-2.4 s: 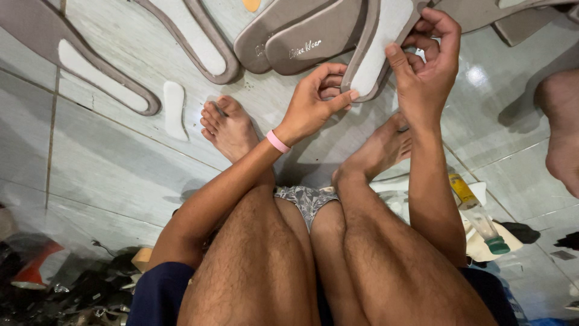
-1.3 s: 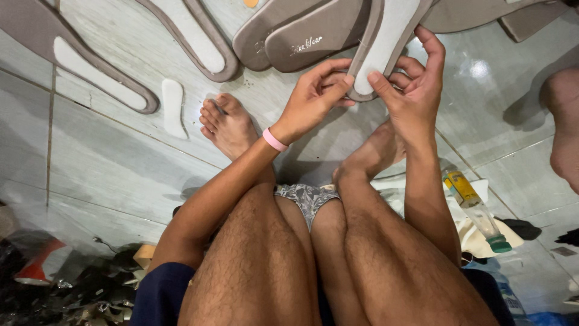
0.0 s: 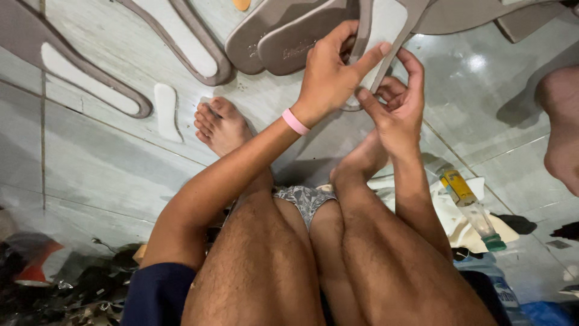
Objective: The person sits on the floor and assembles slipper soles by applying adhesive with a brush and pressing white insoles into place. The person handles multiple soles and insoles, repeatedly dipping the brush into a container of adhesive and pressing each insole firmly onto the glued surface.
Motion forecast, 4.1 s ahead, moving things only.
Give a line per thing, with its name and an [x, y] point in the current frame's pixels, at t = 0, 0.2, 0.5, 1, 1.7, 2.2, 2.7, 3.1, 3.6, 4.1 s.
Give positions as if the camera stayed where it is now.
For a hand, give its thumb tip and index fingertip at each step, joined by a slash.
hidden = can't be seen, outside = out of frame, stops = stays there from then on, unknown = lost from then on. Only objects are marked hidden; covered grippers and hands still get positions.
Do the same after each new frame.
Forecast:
taupe slipper sole: [391, 27] [388, 27] [385, 32] [376, 34] [374, 33] [375, 31] [375, 30] [373, 30] [372, 31] [372, 40]
white foam insole: [380, 45] [377, 47] [372, 55] [363, 58] [364, 59] [365, 57] [365, 57] [363, 56] [362, 57] [356, 70]
left hand: [385, 48]/[373, 35] [382, 49]/[376, 36] [378, 54]/[371, 44] [376, 43]/[373, 29] [377, 43]/[374, 24] [378, 42]/[373, 22] [379, 41]/[376, 21] [378, 34]/[374, 22] [377, 34]/[371, 24] [376, 43]/[372, 31]
right hand: [360, 93]/[398, 50] [358, 95]/[395, 53] [354, 98]/[392, 57] [349, 99]/[385, 59] [348, 102]/[374, 60] [356, 97]/[374, 59] [352, 98]/[376, 58] [351, 97]/[375, 58] [349, 98]/[373, 58] [341, 109]/[361, 71]

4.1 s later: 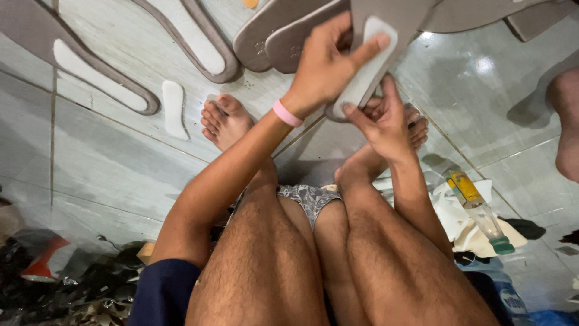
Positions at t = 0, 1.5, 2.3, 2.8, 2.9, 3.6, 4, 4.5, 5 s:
taupe slipper sole: [382, 38] [191, 157] stops
white foam insole: [365, 69] [189, 174] stops
taupe slipper sole with logo: [308, 27] [308, 27] outside [379, 7] [379, 7] [371, 16] [367, 25] outside [363, 2]
left hand: [386, 41]/[382, 29] [320, 64]/[306, 3] [316, 58]/outside [340, 98]/[320, 45] [342, 101]/[324, 49] [336, 101]/[347, 38] [333, 62]/[352, 28] [315, 34]/[346, 14] [313, 35]/[346, 16]

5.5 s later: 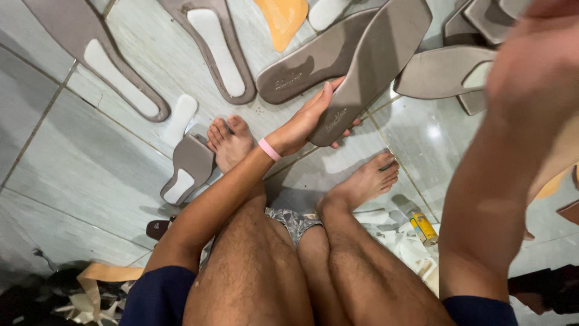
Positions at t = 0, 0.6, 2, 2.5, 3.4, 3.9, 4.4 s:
taupe slipper sole with logo: [373, 71] [368, 62] [372, 51] [369, 55] stops
glue brush with red-tipped handle: hidden [461, 79] [374, 135] [370, 119] [364, 121] [351, 136] [403, 95]
left hand: [327, 83]/[350, 75] [317, 72]/[349, 67] [309, 67]/[349, 68] [308, 67]/[349, 72] [306, 65]/[347, 69] stops
right hand: [540, 15]/[541, 13] [464, 82]/[478, 64] [368, 137]/[377, 124] [366, 119]/[374, 108] [367, 120]/[374, 112] [352, 136]/[357, 125] [394, 96]/[408, 85]

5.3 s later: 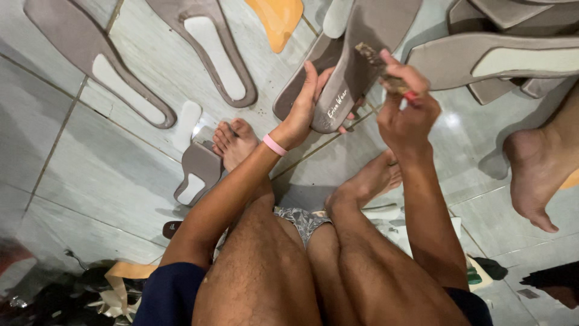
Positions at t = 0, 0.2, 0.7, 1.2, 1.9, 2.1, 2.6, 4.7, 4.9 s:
taupe slipper sole with logo: [367, 47] [366, 47] [368, 48] [367, 48] [368, 49] [366, 49] [363, 53] [365, 62] [365, 62]
glue brush with red-tipped handle: [389, 73] [361, 113] [369, 117] [383, 75] [389, 70] [383, 89] [371, 134] hidden outside
left hand: [303, 63]/[352, 66] [303, 64]/[349, 66] [304, 66]/[348, 71] [308, 66]/[352, 72] [305, 63]/[351, 70] [305, 63]/[351, 70] [302, 66]/[348, 70] [314, 111]/[309, 96] [220, 122]/[206, 110]
right hand: [389, 84]/[395, 74] [372, 116]/[368, 104] [369, 115]/[372, 105] [388, 73]/[390, 67] [391, 73]/[397, 65] [386, 93]/[386, 85] [369, 134]/[371, 123] unknown

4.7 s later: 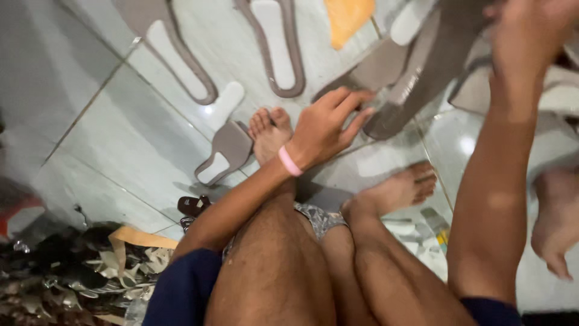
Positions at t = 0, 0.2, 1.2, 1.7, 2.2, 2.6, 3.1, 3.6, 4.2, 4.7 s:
taupe slipper sole with logo: [430, 63] [430, 63] [430, 63] [430, 63] [426, 88] [429, 85] [428, 85] [431, 87] stops
white foam insole: [225, 104] [225, 104] [415, 165] [476, 127] [454, 114] [426, 104] [418, 103] [412, 102] [409, 104] [407, 104]
left hand: [361, 114]/[361, 99] [261, 108]/[251, 93] [393, 178]/[400, 180] [378, 148]/[380, 105] [380, 148]/[374, 91] [381, 147]/[380, 100] [380, 137]/[381, 110] [377, 134]/[379, 112] [382, 139]/[383, 115] [382, 141]/[383, 116]

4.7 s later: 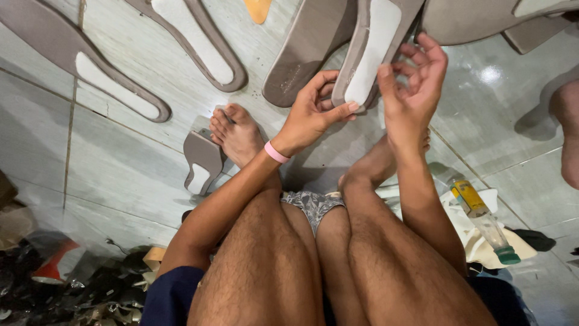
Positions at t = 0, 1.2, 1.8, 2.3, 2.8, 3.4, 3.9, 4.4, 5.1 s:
left hand: [352, 105]/[349, 76] [372, 44]/[366, 25] [377, 43]/[366, 26] [377, 43]/[366, 24] [380, 39]/[368, 27] [379, 38]/[365, 33] [382, 32]/[374, 26] [390, 35]/[384, 32] [390, 32]/[383, 34]
right hand: [378, 71]/[419, 42] [360, 90]/[379, 62] [360, 102]/[380, 64] [362, 96]/[379, 66] [361, 97]/[379, 65] [361, 97]/[377, 68] [356, 100]/[367, 74] [356, 97]/[357, 88] [354, 103]/[354, 95]

